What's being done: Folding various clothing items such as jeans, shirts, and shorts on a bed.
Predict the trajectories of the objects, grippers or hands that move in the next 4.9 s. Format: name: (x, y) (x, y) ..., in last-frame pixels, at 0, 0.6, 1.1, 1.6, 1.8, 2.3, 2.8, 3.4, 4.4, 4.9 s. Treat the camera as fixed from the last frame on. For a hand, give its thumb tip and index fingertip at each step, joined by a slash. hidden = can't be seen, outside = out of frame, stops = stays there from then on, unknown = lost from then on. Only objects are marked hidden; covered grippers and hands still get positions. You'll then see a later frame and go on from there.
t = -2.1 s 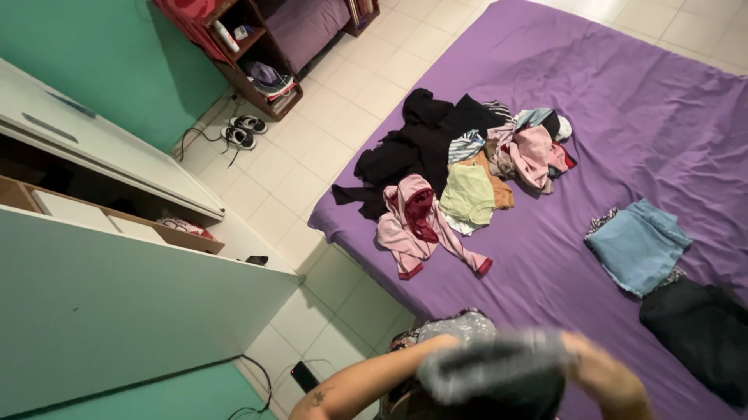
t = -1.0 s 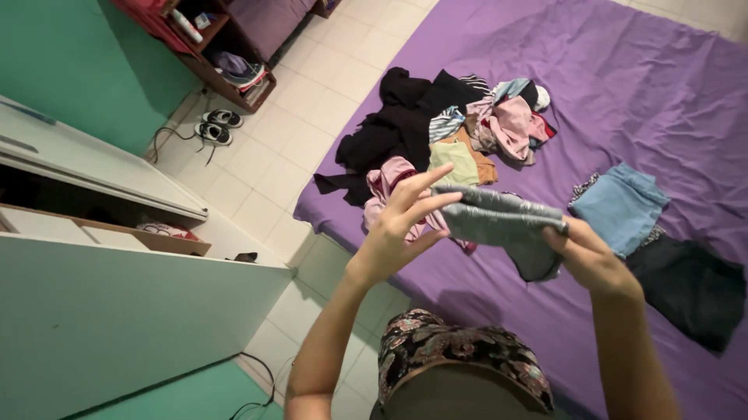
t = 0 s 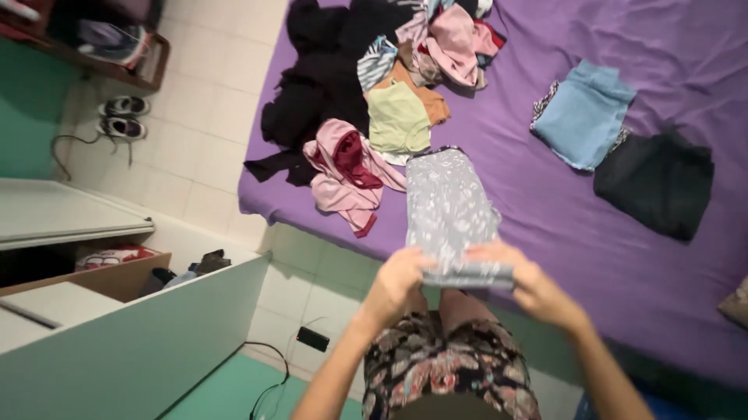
gray floral-print garment: (453, 222) (439, 210) (441, 200) (439, 208) (439, 206) (447, 212) (543, 251) (541, 281) stops
pink long-sleeve top with red trim: (348, 170) (348, 170) (348, 170) (348, 170) (348, 170) (348, 170) (348, 170) (346, 188) (316, 277) (423, 279)
left hand: (422, 278)/(423, 272) (409, 244)/(412, 238) (425, 222)/(416, 218) (423, 235)/(417, 233) (423, 232)/(409, 225) (440, 229)/(434, 221) (443, 293)/(444, 286) (415, 305)/(416, 301) (359, 288)/(356, 270) (356, 285)/(354, 273)
right hand: (495, 281)/(470, 262) (461, 262)/(457, 255) (464, 220)/(474, 211) (461, 224)/(470, 217) (466, 221)/(479, 218) (460, 220)/(467, 212) (566, 256)/(576, 252) (404, 226)/(403, 213) (408, 385)/(384, 367) unknown

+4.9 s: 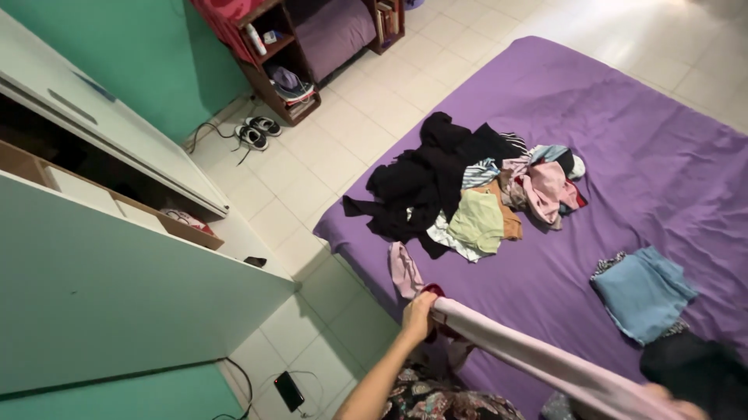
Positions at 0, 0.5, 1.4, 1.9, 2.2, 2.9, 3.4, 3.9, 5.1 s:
pink long-sleeve top with red trim: (491, 336) (525, 330) (482, 331) (480, 336) (487, 343) (494, 339) (498, 339) (487, 332) (452, 326)
left hand: (434, 308)/(439, 297) (442, 308)/(451, 291) (459, 322)/(472, 313) (490, 354)/(496, 335) (484, 349)/(495, 335) (477, 340)/(493, 326) (492, 349)/(497, 328) (484, 327)/(486, 326) (482, 331)/(482, 334)

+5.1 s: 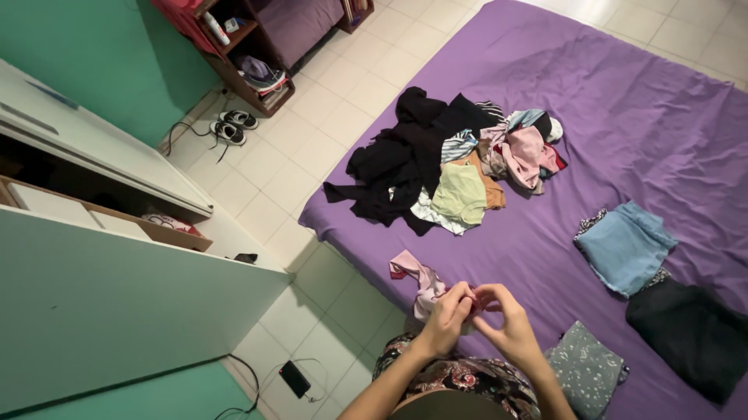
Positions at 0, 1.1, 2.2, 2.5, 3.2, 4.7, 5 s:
pink long-sleeve top with red trim: (442, 299) (486, 303) (505, 275) (510, 240) (500, 256) (481, 284) (494, 283)
left hand: (470, 300)/(470, 303) (416, 278)/(428, 267) (418, 250)/(409, 236) (407, 202)/(396, 206) (386, 232)/(390, 224) (427, 283)/(415, 272) (434, 271)/(425, 267)
right hand: (472, 320)/(476, 294) (547, 295)/(543, 285) (625, 260)/(624, 260) (631, 243)/(635, 233) (622, 252)/(615, 237) (513, 302)/(512, 296) (463, 270)/(460, 267)

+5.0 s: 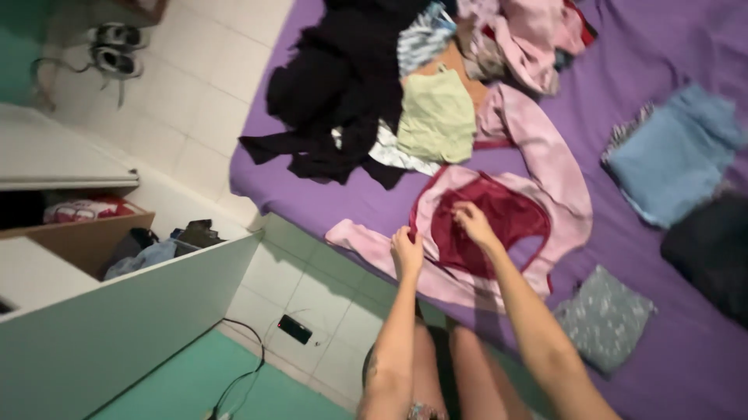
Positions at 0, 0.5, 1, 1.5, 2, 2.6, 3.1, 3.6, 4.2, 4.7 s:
pink long-sleeve top with red trim: (497, 231) (501, 231) (499, 233) (482, 239) (485, 237) (477, 230) (474, 224) (501, 227) (504, 229) (497, 230)
left hand: (422, 235)/(411, 231) (433, 244)/(426, 229) (426, 247)/(427, 232) (426, 254)/(418, 244) (415, 252)/(412, 242) (406, 252)/(400, 239) (398, 246)/(392, 234) (413, 256)/(421, 245) (427, 252)/(433, 243) (417, 245)/(424, 242)
right hand: (457, 217)/(454, 212) (456, 195)/(448, 215) (461, 179)/(431, 192) (492, 158)/(480, 159) (509, 154)/(486, 153) (500, 144)/(469, 153) (513, 172)/(496, 173) (514, 325)/(514, 320) (478, 310)/(474, 302) (528, 363)/(526, 339)

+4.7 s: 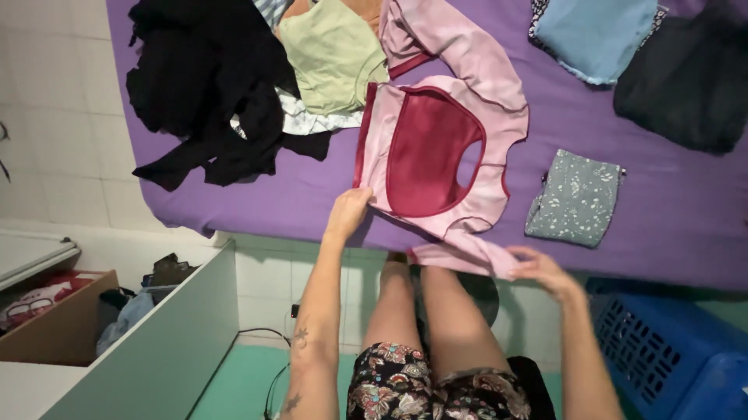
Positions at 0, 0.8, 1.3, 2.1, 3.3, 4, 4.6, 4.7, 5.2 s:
pink long-sleeve top with red trim: (438, 154) (436, 121) (434, 174) (429, 175) (442, 223) (427, 205) (445, 191) stops
left hand: (363, 201)/(368, 195) (362, 151)/(352, 147) (358, 196)/(356, 194) (388, 220)/(389, 208) (427, 299)/(426, 293) (354, 273)/(354, 250) (330, 252)/(332, 229) (326, 252)/(328, 227) (301, 218)/(303, 207)
right hand: (511, 274)/(505, 251) (468, 172)/(478, 167) (495, 208)/(496, 206) (538, 140)/(538, 128) (461, 268)/(456, 262) (434, 250)/(443, 240) (464, 226)/(466, 218) (482, 222)/(487, 212) (488, 237)/(495, 213)

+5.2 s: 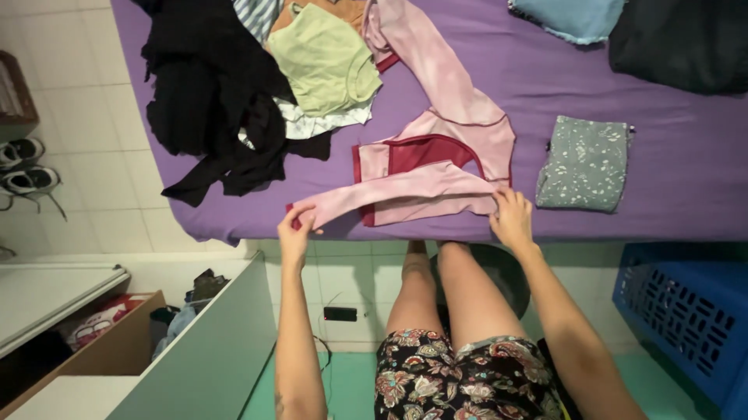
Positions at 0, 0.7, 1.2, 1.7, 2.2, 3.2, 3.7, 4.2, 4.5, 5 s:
pink long-sleeve top with red trim: (437, 175) (440, 167) (436, 173) (436, 176) (440, 179) (440, 194) (432, 176) (428, 173) (428, 178) (432, 186)
left hand: (311, 217)/(311, 206) (372, 225)/(378, 201) (426, 239)/(428, 219) (392, 216)/(391, 197) (384, 221)/(381, 189) (389, 213)/(383, 193) (358, 168)/(343, 145) (356, 161)/(351, 151) (362, 164)/(353, 153) (362, 201)/(359, 196)
right hand: (489, 215)/(494, 192) (432, 207)/(422, 201) (456, 195)/(452, 179) (467, 199)/(471, 188) (469, 210)/(475, 198) (475, 225)/(486, 211) (496, 135)/(510, 118) (477, 123)/(480, 115) (474, 121)/(479, 118) (494, 180)/(504, 173)

